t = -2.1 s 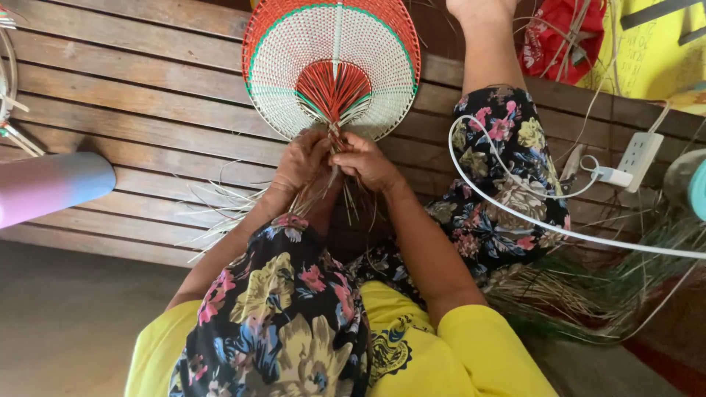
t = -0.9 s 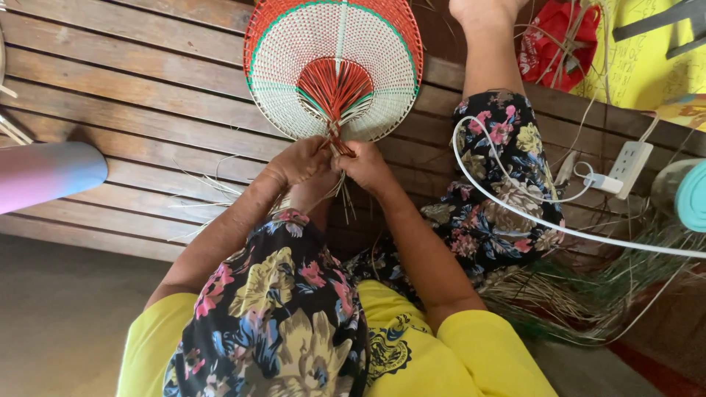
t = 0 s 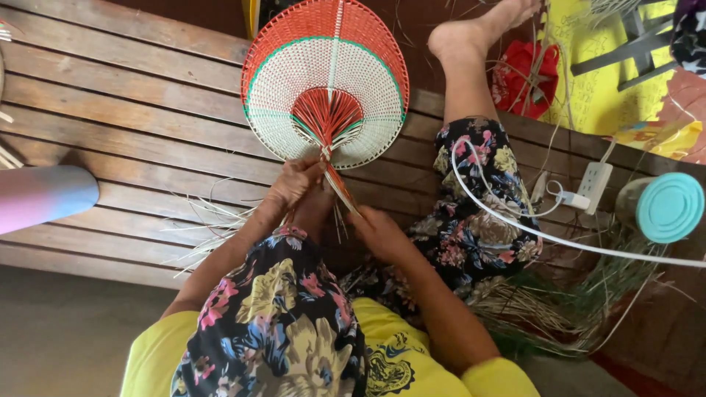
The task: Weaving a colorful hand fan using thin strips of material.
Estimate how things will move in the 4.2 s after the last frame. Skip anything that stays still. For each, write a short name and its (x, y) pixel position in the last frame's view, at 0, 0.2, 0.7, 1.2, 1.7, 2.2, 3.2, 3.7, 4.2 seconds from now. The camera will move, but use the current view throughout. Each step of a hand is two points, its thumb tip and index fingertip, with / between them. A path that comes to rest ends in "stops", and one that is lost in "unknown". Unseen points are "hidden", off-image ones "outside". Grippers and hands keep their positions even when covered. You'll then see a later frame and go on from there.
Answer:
right hand: (352, 219)/(353, 228) (398, 283)/(394, 281) (339, 179)/(329, 169) (333, 178)/(336, 174) (332, 175)/(332, 172) (332, 174)/(330, 181) (327, 174)/(328, 172) (328, 177)/(332, 184) (326, 159)/(330, 153)

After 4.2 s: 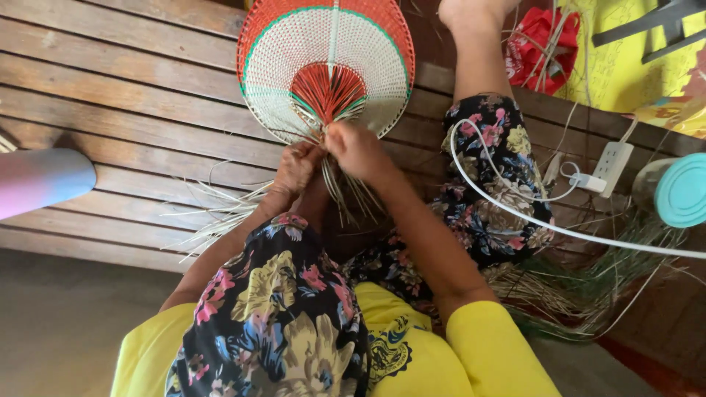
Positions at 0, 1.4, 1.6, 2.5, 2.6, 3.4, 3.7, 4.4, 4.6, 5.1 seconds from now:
left hand: (326, 147)/(323, 156) (328, 143)/(327, 143) (332, 143)/(326, 145) (333, 148)/(330, 149) (329, 149)/(327, 150) (342, 149)/(338, 151) (337, 149)/(334, 150) stops
right hand: (326, 140)/(330, 134) (347, 158)/(349, 159) (351, 166)/(357, 169) (325, 148)/(317, 130) (320, 147)/(323, 141) (358, 140)/(348, 137) (327, 142)/(322, 136) (333, 129)/(329, 127) (330, 130)/(327, 129) (346, 121)/(343, 119)

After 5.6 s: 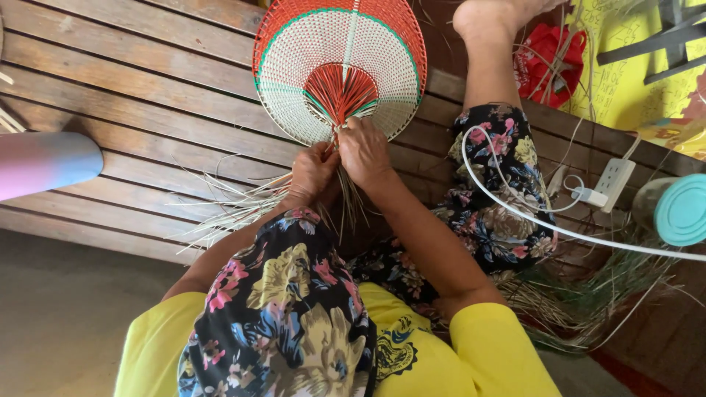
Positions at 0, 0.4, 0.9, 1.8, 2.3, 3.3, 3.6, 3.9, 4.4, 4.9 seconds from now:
left hand: (342, 153)/(337, 149) (338, 151)/(333, 152) (339, 150)/(336, 149) (341, 153)/(337, 153) (339, 155)/(335, 152) (335, 177)/(335, 157) (336, 157)/(337, 154) (335, 161)/(336, 158) (318, 170)/(316, 164) (315, 153)/(312, 146)
right hand: (341, 141)/(346, 141) (331, 135)/(345, 133) (332, 146)/(322, 131) (336, 142)/(339, 139) (334, 146)/(336, 140) (331, 170)/(333, 171) (338, 178)/(336, 173) (336, 156)/(335, 154) stops

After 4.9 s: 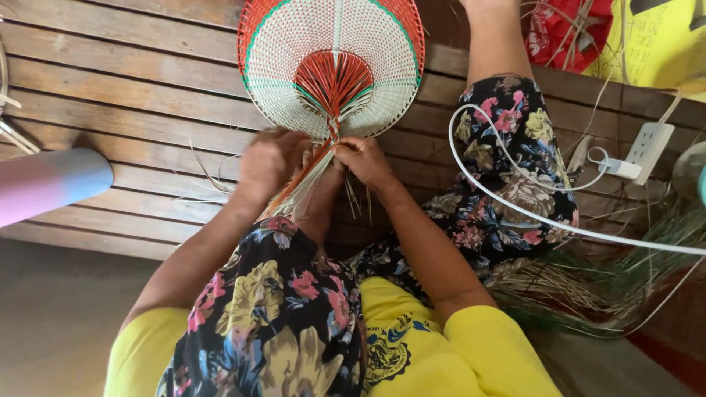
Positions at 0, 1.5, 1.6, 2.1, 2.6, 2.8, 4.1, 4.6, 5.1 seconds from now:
left hand: (307, 145)/(305, 138) (332, 166)/(333, 182) (334, 169)/(332, 187) (334, 142)/(325, 143) (338, 142)/(338, 136) (331, 143)/(334, 137) (340, 149)/(339, 141) (332, 150)/(335, 149) (333, 142)/(335, 151)
right hand: (332, 148)/(331, 146) (324, 149)/(319, 141) (325, 150)/(323, 139) (324, 151)/(325, 137) (333, 152)/(333, 129) (339, 153)/(336, 131) (336, 158)/(348, 157) (320, 140)/(327, 151) (336, 140)/(336, 139)

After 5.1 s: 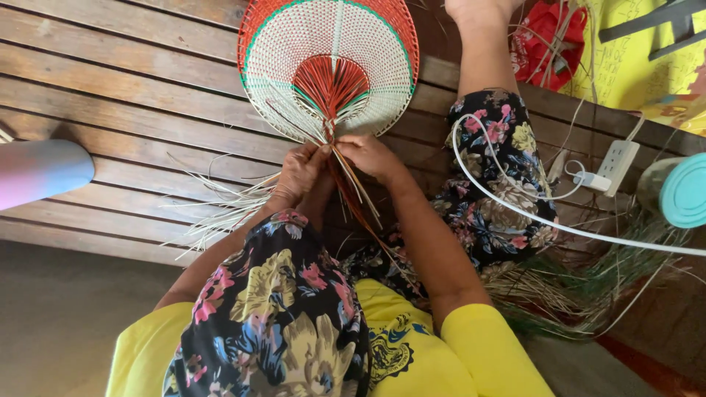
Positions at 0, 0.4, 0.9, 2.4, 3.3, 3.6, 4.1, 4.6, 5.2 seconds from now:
left hand: (327, 148)/(328, 157) (326, 148)/(326, 155) (331, 146)/(327, 153) (334, 149)/(333, 149) (329, 154)/(321, 157) (324, 142)/(314, 148) (329, 144)/(320, 142) (335, 150)/(322, 151) (334, 153)/(323, 153)
right hand: (331, 146)/(330, 145) (334, 150)/(334, 153) (352, 153)/(356, 158) (359, 155)/(331, 153) (337, 149)/(341, 157) (337, 146)/(341, 153) (335, 150)/(343, 160) (331, 176)/(341, 176) (331, 137)/(335, 140)

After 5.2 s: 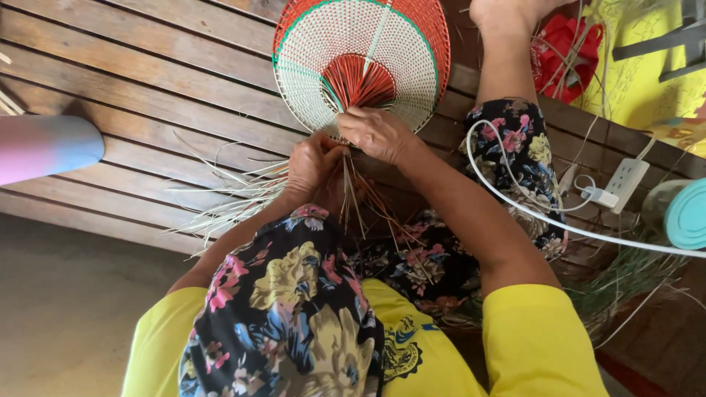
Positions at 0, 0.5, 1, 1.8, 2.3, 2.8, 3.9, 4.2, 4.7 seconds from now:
round red, white and green woven hand fan: (362, 60) (361, 59) (360, 60) (363, 62) (391, 47) outside (505, 332) (484, 299) (412, 247)
left hand: (347, 149)/(335, 148) (344, 150)/(333, 149) (343, 151)/(331, 152) (318, 164)/(312, 160) (172, 141)/(162, 127) (273, 10)/outside (556, 218)/(603, 172) (522, 231)/(528, 198) (410, 113)/(380, 82)
right hand: (346, 132)/(349, 136) (341, 126)/(346, 135) (335, 140)/(344, 145) (325, 149)/(328, 146) (316, 69)/(320, 69) outside outside (516, 274)/(555, 216) (389, 193)/(408, 160)

